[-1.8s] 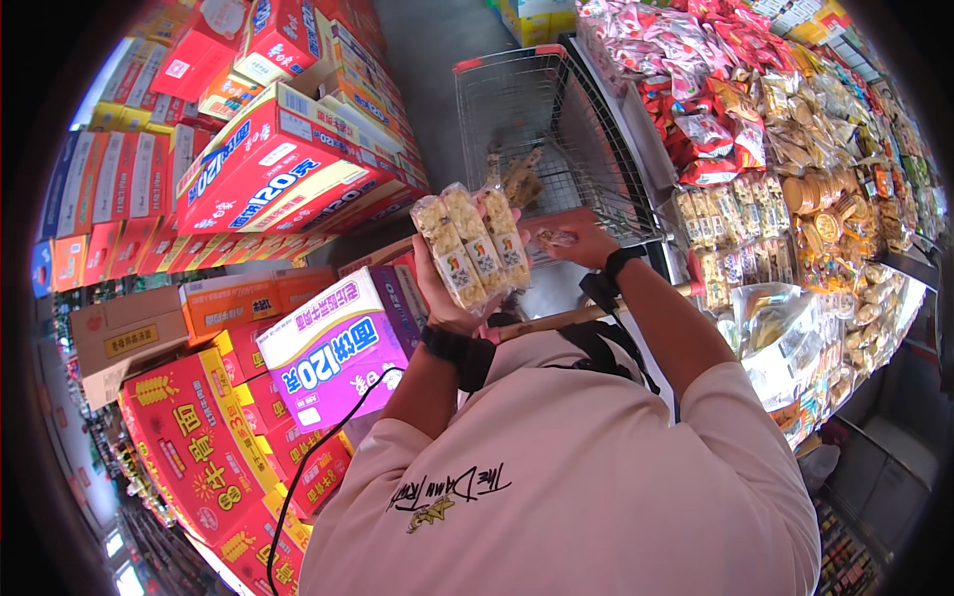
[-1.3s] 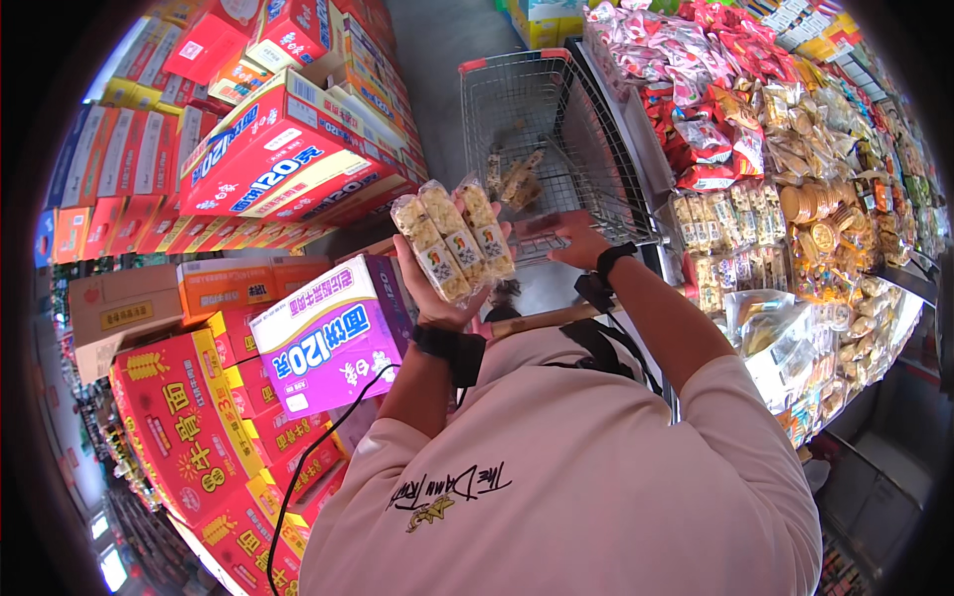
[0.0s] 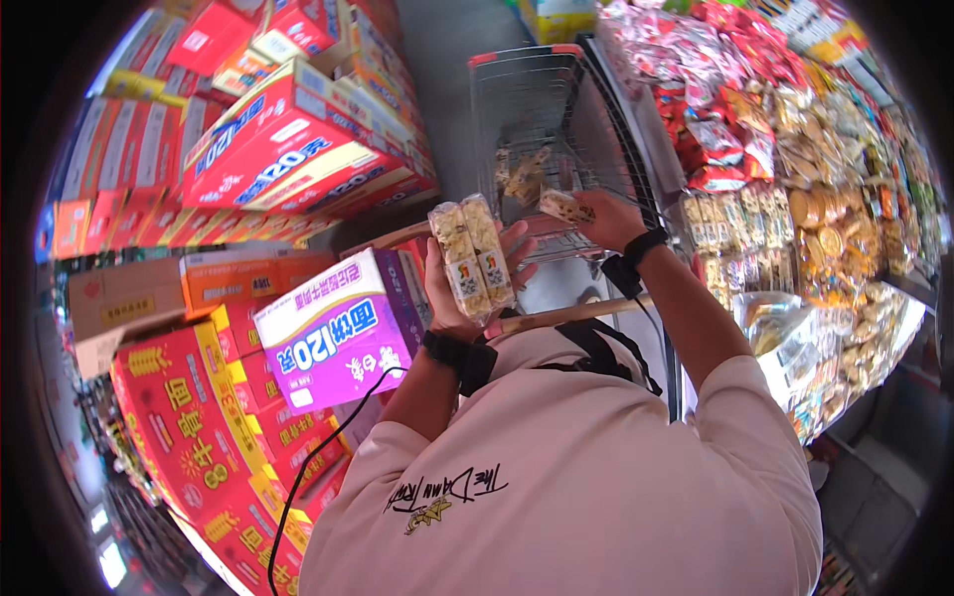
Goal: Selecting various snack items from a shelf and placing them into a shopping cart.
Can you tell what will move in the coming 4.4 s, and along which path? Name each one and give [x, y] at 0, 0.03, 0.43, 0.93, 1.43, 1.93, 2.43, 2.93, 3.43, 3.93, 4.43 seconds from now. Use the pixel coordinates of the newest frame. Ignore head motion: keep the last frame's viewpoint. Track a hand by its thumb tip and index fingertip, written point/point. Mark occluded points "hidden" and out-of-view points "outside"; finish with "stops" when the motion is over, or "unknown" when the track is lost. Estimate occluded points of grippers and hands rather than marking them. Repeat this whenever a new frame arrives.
clear-wrapped pale snack bar: [566, 209] [562, 211] [549, 232] hidden hidden hidden hidden hidden hidden hidden hidden
clear-wrapped pale snack bar: [487, 252] [484, 252] [462, 255] [496, 242] [569, 264] [583, 216] [540, 213] hidden hidden hidden hidden
clear-wrapped pale snack bar: [459, 262] [456, 263] [438, 268] [467, 250] [547, 263] [511, 255] [478, 268] [540, 255] [581, 202] hidden hidden
left hand: [425, 234]/[498, 217] [421, 236]/[494, 218] [404, 246]/[470, 220] [436, 222]/[509, 208] [560, 260]/[577, 242] [515, 255]/[519, 238] [482, 267]/[486, 248] [544, 256]/[549, 243] [565, 271]/[564, 249] [490, 256]/[498, 251] [565, 210]/[576, 213]
right hand: [577, 217]/[579, 198] [574, 215]/[575, 199] [571, 239]/[554, 220] [620, 236]/[620, 220] [571, 243]/[564, 225] [568, 234]/[576, 214] [574, 234]/[571, 216] [580, 247]/[578, 242] [593, 215]/[596, 191] [580, 237]/[579, 225] [697, 244]/[687, 247]

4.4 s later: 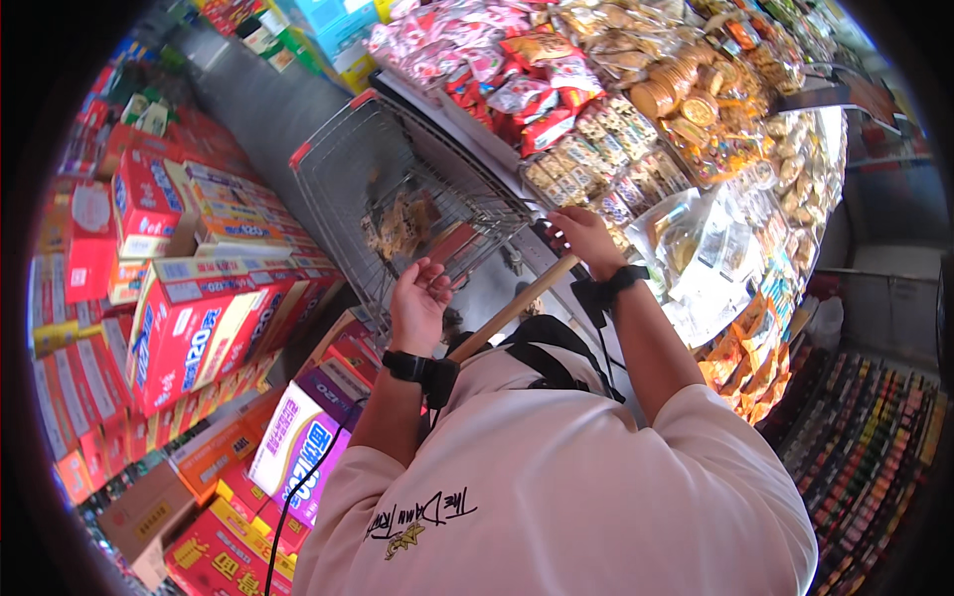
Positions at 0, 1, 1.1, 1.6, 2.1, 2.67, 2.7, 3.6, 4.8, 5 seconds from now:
purple-label kiwi snack bar: hidden [524, 251] [506, 271] [439, 325] [364, 355] [353, 332] [354, 330] [404, 296] [285, 384] [305, 381]
green-label raisin snack bar: hidden hidden hidden hidden [408, 303] [377, 294] [379, 291] [477, 214] [344, 284] [363, 276]
left hand: [414, 260]/[426, 256] [538, 239]/[530, 221] [516, 253]/[515, 236] [438, 306]/[452, 287] [329, 345]/[373, 304] [325, 311]/[348, 279] [323, 308]/[348, 279] [401, 312]/[347, 278] [280, 411]/[251, 365] [297, 407]/[269, 359]
right hand: [555, 210]/[551, 216] [560, 199]/[545, 189] [559, 169]/[557, 153] [577, 159]/[571, 127] [416, 347]/[395, 284] [383, 316]/[373, 250] [385, 316]/[375, 251] [481, 233]/[470, 198] [335, 302]/[337, 276] [375, 284]/[398, 226]

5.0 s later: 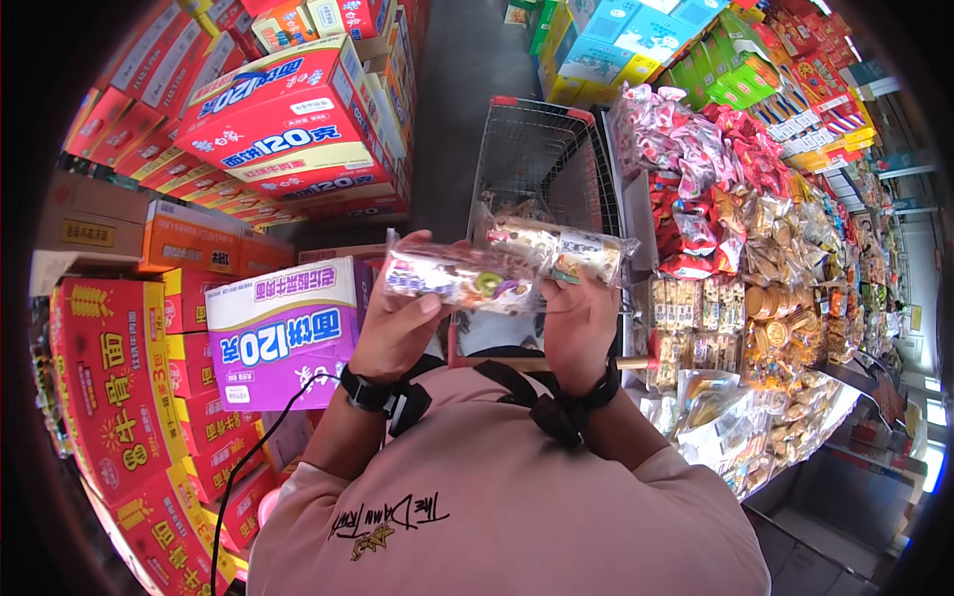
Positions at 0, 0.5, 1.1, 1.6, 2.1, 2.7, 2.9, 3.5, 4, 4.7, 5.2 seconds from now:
purple-label kiwi snack bar: [459, 279] [591, 327] [646, 353] [651, 340] [644, 325] [607, 313] [615, 314] [598, 301] [665, 327] [693, 358] [676, 340]
green-label raisin snack bar: [558, 250] [639, 263] [672, 314] [679, 307] [670, 301] [654, 330] [666, 341] [631, 338] [687, 359] [684, 322] [681, 309]
left hand: [437, 293]/[429, 225] [581, 335]/[569, 261] [636, 360]/[631, 319] [654, 347]/[635, 294] [639, 333]/[629, 278] [569, 251]/[605, 276] [584, 257]/[614, 286] [557, 240]/[588, 267] [645, 302]/[657, 266] [686, 365]/[679, 296] [660, 336]/[660, 280]
right hand: [584, 270]/[604, 244] [674, 283]/[662, 261] [703, 330]/[699, 319] [708, 325]/[705, 308] [701, 330]/[702, 308] [681, 347]/[680, 313] [685, 350]/[685, 316] [657, 342]/[655, 312] [678, 356]/[677, 333] [698, 332]/[696, 305] [687, 315]/[677, 291]

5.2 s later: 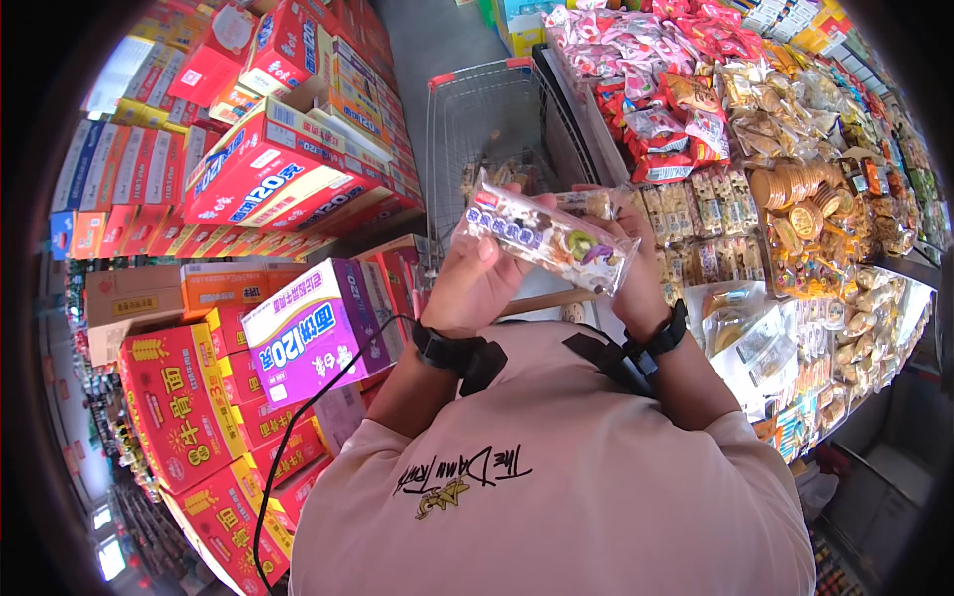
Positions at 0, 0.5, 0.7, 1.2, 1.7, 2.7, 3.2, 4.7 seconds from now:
purple-label kiwi snack bar: [547, 237] [498, 243] [458, 266] [368, 278] [399, 248] [466, 204] hidden hidden
green-label raisin snack bar: [589, 204] [608, 224] [599, 234] [502, 215] hidden hidden hidden hidden
left hand: [487, 235]/[515, 179] [453, 210]/[492, 195] [432, 231]/[472, 223] [343, 252]/[370, 244] [380, 225]/[407, 224] [442, 206]/[452, 205] [408, 240]/[414, 239] [674, 514]/[672, 513]
right hand: [596, 209]/[579, 186] [643, 211]/[642, 201] [604, 200]/[609, 201] [510, 208]/[495, 191] [492, 258]/[485, 245] [510, 215]/[518, 209] [511, 226]/[510, 228] [695, 574]/[700, 570]

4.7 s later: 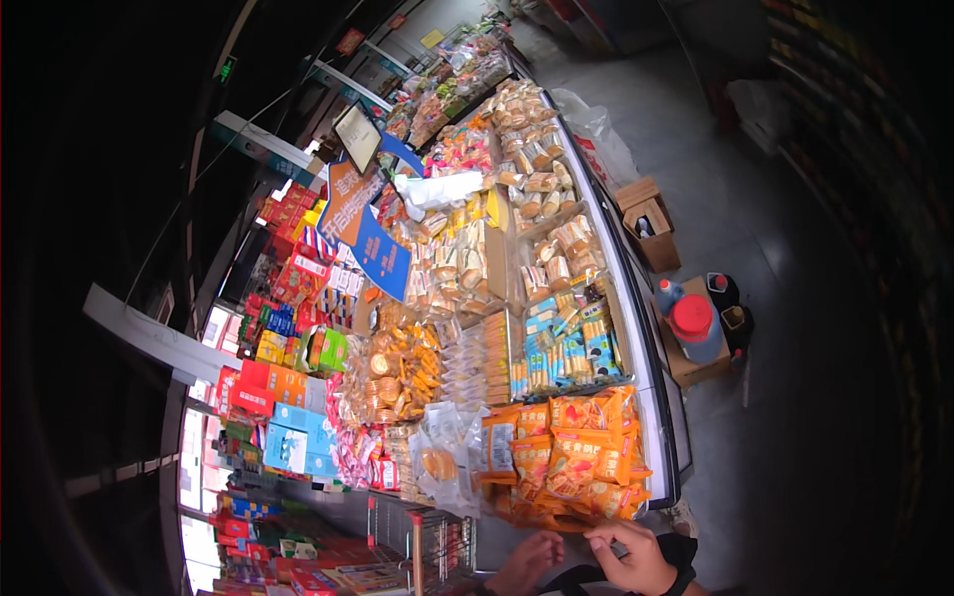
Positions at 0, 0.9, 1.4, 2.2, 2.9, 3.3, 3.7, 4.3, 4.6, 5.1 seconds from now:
left hand: [545, 542]/[558, 539] [473, 544]/[493, 541] [444, 559]/[455, 551] [398, 580]/[398, 575] [445, 595]/[440, 592] outside/[453, 594] outside outside outside [442, 592]/[440, 586]

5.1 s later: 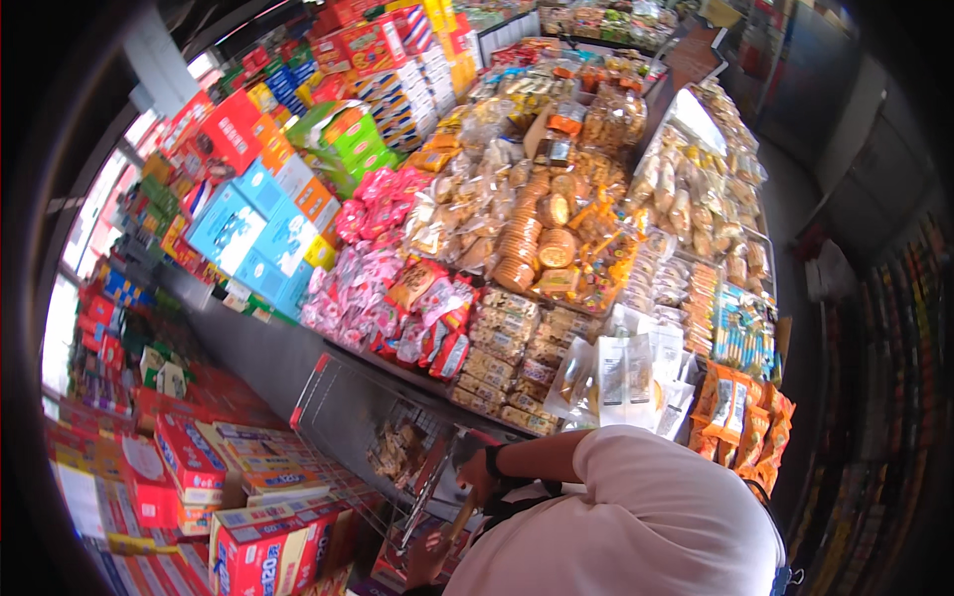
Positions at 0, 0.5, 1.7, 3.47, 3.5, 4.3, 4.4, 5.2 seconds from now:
clear-wrapped golden snack bar: hidden hidden hidden [385, 532] [388, 537] [411, 509] [412, 506] [404, 507]
clear-wrapped fruit-speckled snack bar: hidden hidden hidden [425, 454] [430, 457] [418, 479] [415, 481] [413, 486]
left hand: [448, 538]/[438, 527] [469, 506]/[458, 505] [491, 492]/[481, 492] [372, 534]/[389, 506] [368, 538]/[385, 508] [381, 506]/[399, 480] [380, 501]/[398, 473] [378, 509]/[396, 473]
right hand: [478, 500]/[468, 482] [467, 473]/[459, 465] [508, 328]/[505, 283] [449, 476]/[439, 459] [445, 472]/[438, 456] [446, 511]/[425, 469] [438, 514]/[421, 473] [433, 479]/[415, 459]

